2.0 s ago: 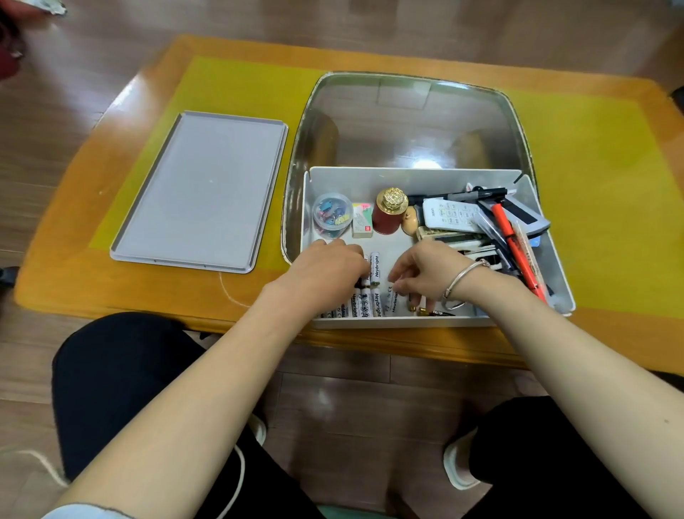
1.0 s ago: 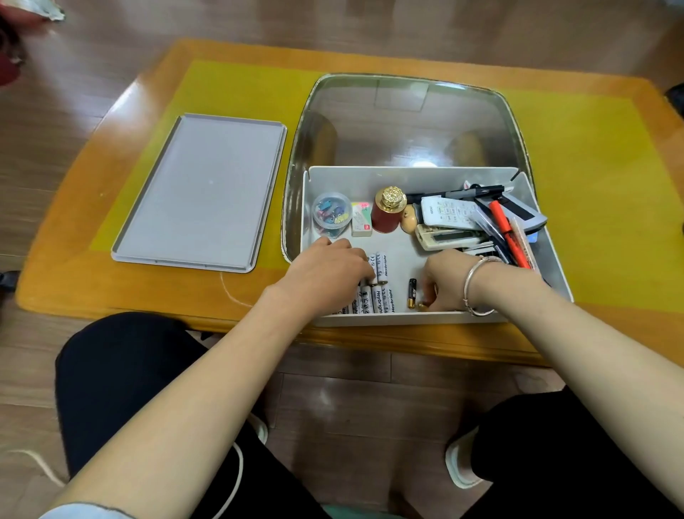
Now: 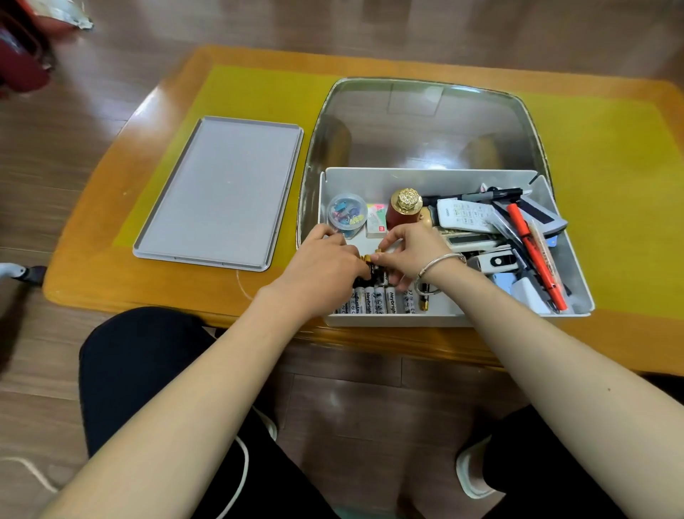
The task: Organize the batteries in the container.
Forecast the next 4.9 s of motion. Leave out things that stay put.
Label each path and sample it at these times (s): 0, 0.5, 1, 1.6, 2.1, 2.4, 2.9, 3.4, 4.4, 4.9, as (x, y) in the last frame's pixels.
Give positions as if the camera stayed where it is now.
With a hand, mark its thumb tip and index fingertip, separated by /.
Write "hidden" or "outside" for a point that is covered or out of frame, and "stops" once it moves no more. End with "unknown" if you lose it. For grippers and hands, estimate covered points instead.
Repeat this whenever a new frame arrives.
black and gold battery: (424, 300) (424, 300) (424, 300) hidden hidden hidden hidden hidden (442, 270) (433, 253)
left hand: (356, 271)/(377, 266) (358, 272)/(391, 254) (364, 278)/(399, 254) (362, 279)/(407, 268) (366, 283)/(406, 285) (358, 268)/(393, 245) (361, 270)/(407, 255) (371, 275)/(417, 277) (419, 295)/(454, 313) (394, 261)/(437, 257)
right hand: (369, 257)/(381, 250) (412, 263)/(414, 256) (409, 266)/(401, 253) (415, 290)/(403, 247) (420, 297)/(404, 256) (421, 288)/(401, 273) (411, 308)/(403, 305) (462, 297)/(451, 298) (473, 302)/(450, 305) (440, 306)/(435, 304)

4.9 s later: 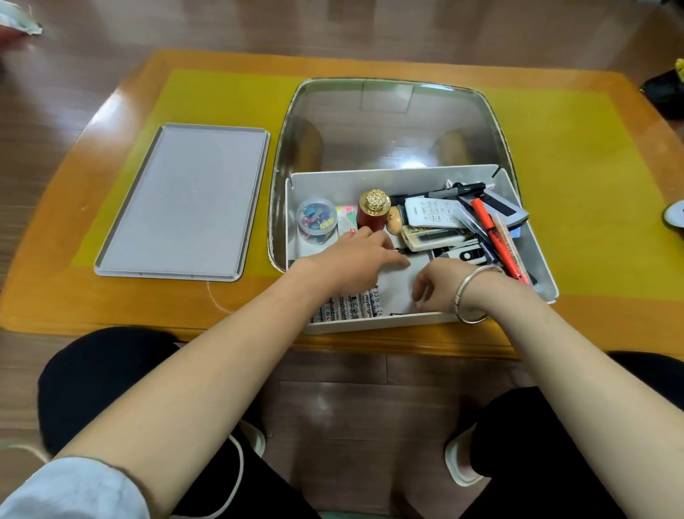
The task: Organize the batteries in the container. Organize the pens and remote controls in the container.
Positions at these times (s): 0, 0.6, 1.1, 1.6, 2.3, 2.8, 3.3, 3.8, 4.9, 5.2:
black and gold battery: (404, 251) (382, 246) (347, 227) (350, 241) hidden hidden hidden hidden hidden hidden
black and gold battery: hidden hidden (392, 281) (379, 271) (380, 277) stops
left hand: (367, 262)/(409, 254) (359, 260)/(375, 254) (324, 248)/(343, 233) (326, 254)/(346, 241) (337, 272)/(367, 245) (343, 277)/(370, 253) (340, 275)/(361, 247) (335, 280)/(355, 251) (455, 210)/(452, 204) (427, 209)/(415, 207)
right hand: (414, 303)/(410, 302) (403, 308)/(405, 302) (393, 289)/(404, 287) (383, 275)/(382, 259) (388, 297)/(389, 300) (383, 306)/(377, 256) (380, 301)/(375, 246) (400, 270)/(396, 252) (498, 242)/(515, 236) (510, 239)/(507, 229)

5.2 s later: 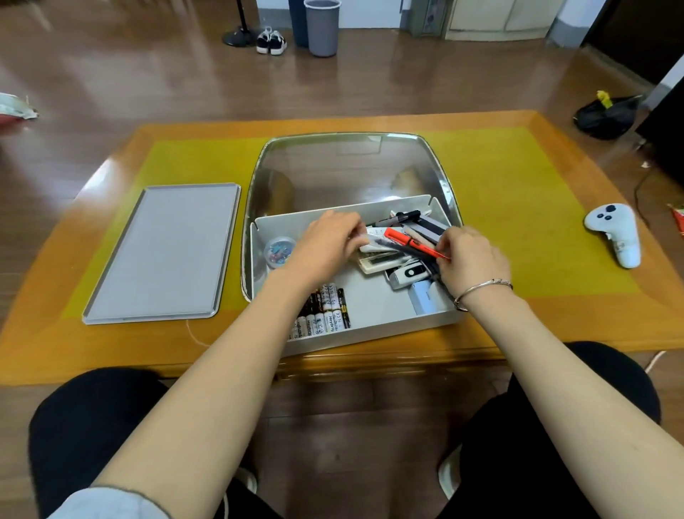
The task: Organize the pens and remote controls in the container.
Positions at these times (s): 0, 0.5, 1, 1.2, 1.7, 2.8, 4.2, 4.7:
black pen with clear cap: (406, 250) (368, 246) (318, 264) (317, 269) (336, 291) (335, 271) (318, 309) (318, 321)
gray and black click pen: hidden hidden hidden hidden (446, 287) (426, 267) (293, 275) (291, 286)
left hand: (369, 236)/(360, 235) (328, 235)/(325, 245) (295, 258)/(291, 256) (295, 266)/(293, 261) (316, 282)/(317, 277) (311, 269)/(317, 267) (290, 303)/(294, 298) (293, 308)/(296, 307)
right hand: (443, 254)/(440, 246) (387, 255)/(386, 245) (345, 262)/(345, 255) (344, 266)/(344, 259) (429, 245)/(429, 247) (433, 269)/(445, 278) (342, 269)/(334, 265) (342, 273)/(329, 270)

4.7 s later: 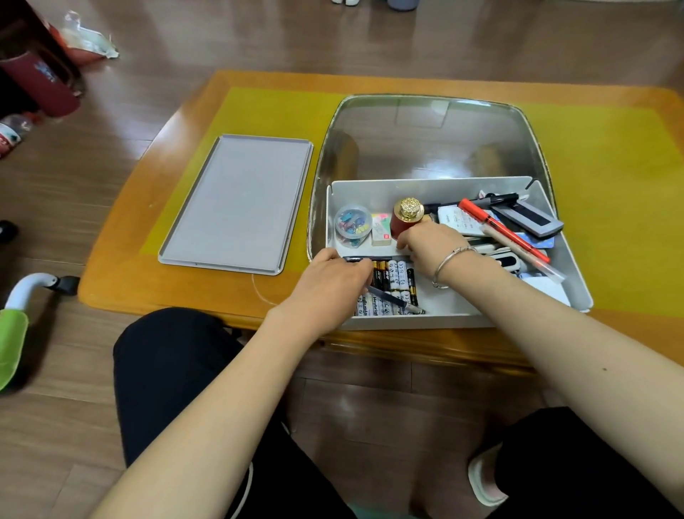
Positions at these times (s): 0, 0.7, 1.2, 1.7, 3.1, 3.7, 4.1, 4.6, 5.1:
black pen with clear cap: (389, 299) hidden hidden hidden hidden hidden hidden hidden (373, 311)
gray and black click pen: (376, 258) (392, 259) stops
gray pen with black clip: (484, 201) (484, 201) (485, 199) (455, 184) (374, 251) (376, 254) (389, 255) stops
left hand: (362, 280)/(366, 280) (399, 271)/(385, 238) (404, 282)/(381, 247) (404, 287)/(376, 250) (422, 292)/(375, 266) (403, 281)/(369, 242) (387, 286)/(373, 244) (365, 259)/(378, 226) (337, 271)/(345, 221)
right hand: (414, 252)/(400, 246) (450, 215)/(446, 211) (490, 203)/(487, 195) (489, 195)/(490, 184) (419, 239)/(406, 239) (415, 241)/(404, 243) (419, 268)/(425, 268) (399, 308)/(408, 299) (401, 309)/(403, 307)

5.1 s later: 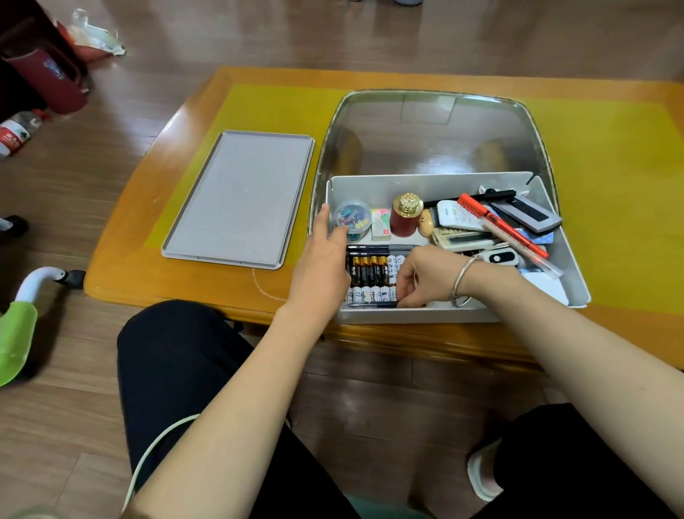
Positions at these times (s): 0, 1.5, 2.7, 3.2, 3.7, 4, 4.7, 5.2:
red pen: (503, 226) (503, 226) (503, 226) (503, 226) (503, 226) (503, 226) (500, 208) (499, 206)
black pen with clear cap: (371, 305) (366, 240) (369, 244) (392, 242) stops
left hand: (336, 265)/(344, 215) (391, 270)/(370, 242) (393, 277)/(377, 240) (374, 299)/(379, 239) (391, 301)/(382, 239) (423, 301)/(421, 243) (415, 301)/(414, 245) (413, 301)/(414, 246)
right hand: (399, 304)/(401, 301) (406, 232)/(403, 227) (425, 245)/(412, 241) (413, 292)/(414, 264) (420, 297)/(409, 254) (479, 231)/(479, 228) (488, 222)/(503, 218) (482, 217)/(498, 209)

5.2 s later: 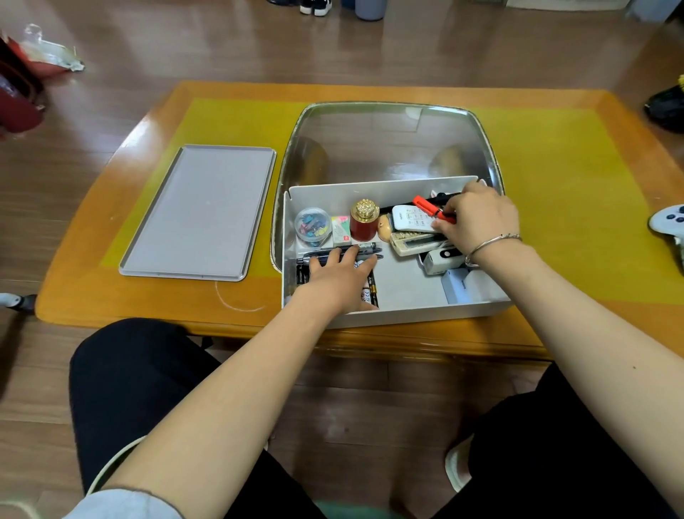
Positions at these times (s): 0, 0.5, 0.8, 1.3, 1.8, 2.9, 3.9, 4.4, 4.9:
red pen: (434, 210) (415, 193) (397, 225) (354, 235) (335, 243) (314, 246) (328, 254) stops
pale pink pen: (469, 246) (469, 246) (469, 246) (469, 246) (469, 246) (469, 246) (458, 237) (401, 234) (359, 248)
left hand: (375, 304)/(374, 250) (378, 305)/(374, 251) (359, 276)/(350, 240) (338, 245)/(336, 244) (343, 254)/(335, 231) (370, 277)/(346, 249) (368, 284)/(346, 249) (357, 273)/(340, 231) (343, 240)/(339, 236)
right hand: (434, 220)/(448, 211) (419, 202)/(420, 199) (395, 215)/(395, 175) (375, 238)/(379, 223) (369, 240)/(372, 235) (375, 232)/(376, 233) (468, 244)/(479, 256) (413, 245)/(418, 239) (381, 250)/(383, 237)

